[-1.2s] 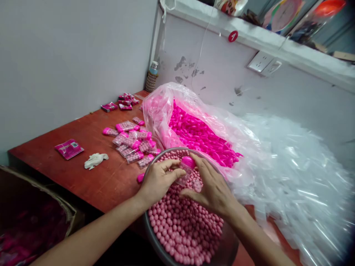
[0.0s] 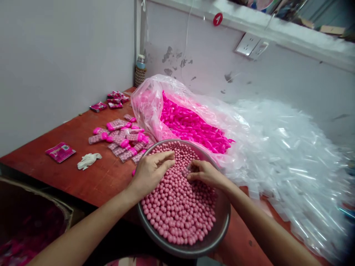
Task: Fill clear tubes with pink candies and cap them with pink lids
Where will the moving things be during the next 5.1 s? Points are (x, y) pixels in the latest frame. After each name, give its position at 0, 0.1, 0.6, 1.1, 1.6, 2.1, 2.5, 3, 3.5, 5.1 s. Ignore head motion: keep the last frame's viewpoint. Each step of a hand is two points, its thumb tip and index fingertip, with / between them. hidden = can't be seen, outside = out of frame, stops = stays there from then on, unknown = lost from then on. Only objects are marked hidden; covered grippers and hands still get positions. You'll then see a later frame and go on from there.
clear tube of pink candies: (187, 171) (186, 171) (181, 170) (181, 167) (177, 165) (170, 155) (172, 155) (169, 167) (164, 161) hidden
pink flip lid: hidden hidden hidden hidden hidden hidden (181, 147) (174, 163) (171, 153) hidden
left hand: (173, 161)/(176, 153) (174, 163)/(177, 154) (179, 170)/(186, 162) (179, 172)/(187, 167) (176, 166)/(183, 159) (168, 156)/(173, 149) (170, 157)/(176, 152) (172, 166)/(179, 165) (167, 158)/(173, 150) outside
right hand: (188, 176)/(189, 172) (188, 174)/(189, 171) (187, 174)/(184, 161) (184, 178)/(178, 164) (198, 121)/(193, 122) (190, 118)/(187, 118) (184, 149)/(177, 144) (181, 168)/(171, 163) (188, 162)/(179, 150) (258, 190)/(261, 192)

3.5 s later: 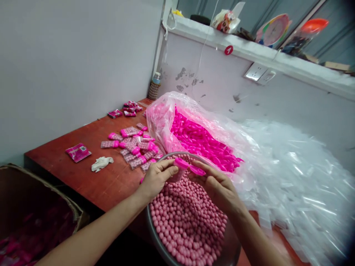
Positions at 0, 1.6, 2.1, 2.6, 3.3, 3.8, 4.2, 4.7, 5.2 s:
bunch of clear tubes: hidden (269, 222) outside outside outside outside outside outside outside
left hand: (181, 169)/(186, 162) outside outside outside outside outside outside outside outside
right hand: (202, 176)/(193, 163) (270, 217)/(274, 220) outside outside outside outside outside outside (298, 230)/(296, 227)

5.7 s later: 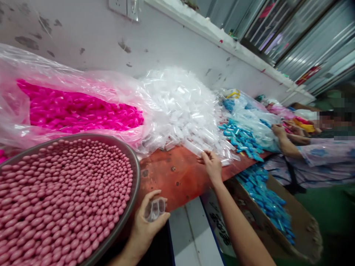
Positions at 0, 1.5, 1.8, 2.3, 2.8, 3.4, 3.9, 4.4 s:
bunch of clear tubes: (156, 209) (148, 204) (149, 201) (162, 231) hidden hidden hidden (37, 187)
left hand: (167, 212)/(160, 194) (153, 198)/(147, 186) (157, 203)/(148, 185) (160, 243)/(156, 189) (127, 242)/(164, 203) outside outside (20, 207)/(22, 207)
right hand: (201, 151)/(198, 150) (176, 174)/(173, 169) (165, 215)/(161, 202) outside/(155, 209) unknown

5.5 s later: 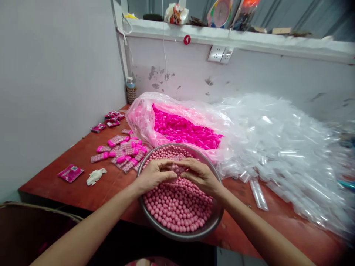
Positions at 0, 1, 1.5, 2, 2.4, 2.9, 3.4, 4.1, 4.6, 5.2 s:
clear tube of pink candies: hidden (171, 173) (174, 174) (176, 170) (177, 165) (176, 170) (176, 172) (179, 174) (172, 171) (112, 175)
pink flip lid: hidden hidden hidden hidden (183, 156) (180, 166) (180, 168) (183, 168) (175, 165) (109, 183)
left hand: (178, 174)/(182, 167) (172, 168)/(174, 163) (170, 168)/(173, 164) (168, 167)/(171, 162) (167, 165)/(171, 159) (169, 169)/(174, 165) (166, 168)/(172, 163) (168, 169)/(173, 164) (163, 162)/(167, 156) (157, 156)/(159, 149)
right hand: (181, 175)/(175, 163) (210, 137)/(205, 135) (199, 136)/(199, 133) unknown

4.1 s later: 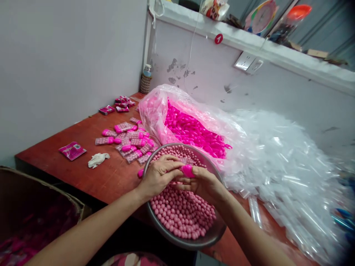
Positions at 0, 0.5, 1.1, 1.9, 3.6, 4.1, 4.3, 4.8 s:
clear tube of pink candies: (182, 175) (174, 171) (114, 162) stops
pink flip lid: (187, 171) (179, 166) (110, 169) stops
clear tube of pink candies: hidden hidden hidden (186, 164) hidden hidden hidden (174, 155)
left hand: (182, 171)/(187, 167) (177, 163)/(183, 157) (171, 155)/(172, 147) (182, 167)/(188, 161) unknown
right hand: (191, 169)/(180, 168) (186, 162)/(175, 162) (200, 164)/(197, 161) (188, 167)/(190, 169) (177, 119)/(178, 118) (179, 121)/(180, 121) (180, 117)/(178, 115) (181, 129)/(178, 125)

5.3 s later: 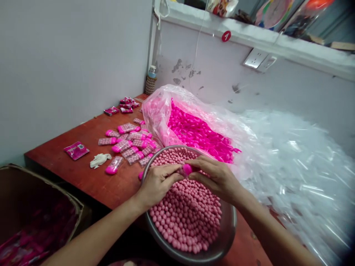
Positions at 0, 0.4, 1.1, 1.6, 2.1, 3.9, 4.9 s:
clear tube of pink candies: (182, 172) (183, 182) (184, 179) (182, 173) (111, 145) stops
pink flip lid: (187, 169) (188, 179) (189, 176) (186, 168) (112, 152) stops
clear tube of pink candies: hidden hidden hidden hidden (189, 168) (179, 162) (181, 166)
left hand: (183, 175)/(190, 167) (183, 178)/(190, 174) (184, 174)/(191, 167) (177, 163)/(184, 155) (162, 155)/(164, 146) (179, 164)/(183, 161) (177, 168)/(182, 162)
right hand: (191, 174)/(186, 165) (187, 182)/(182, 176) (192, 170)/(180, 166) (188, 160)/(176, 161) (190, 167)/(189, 161) unknown

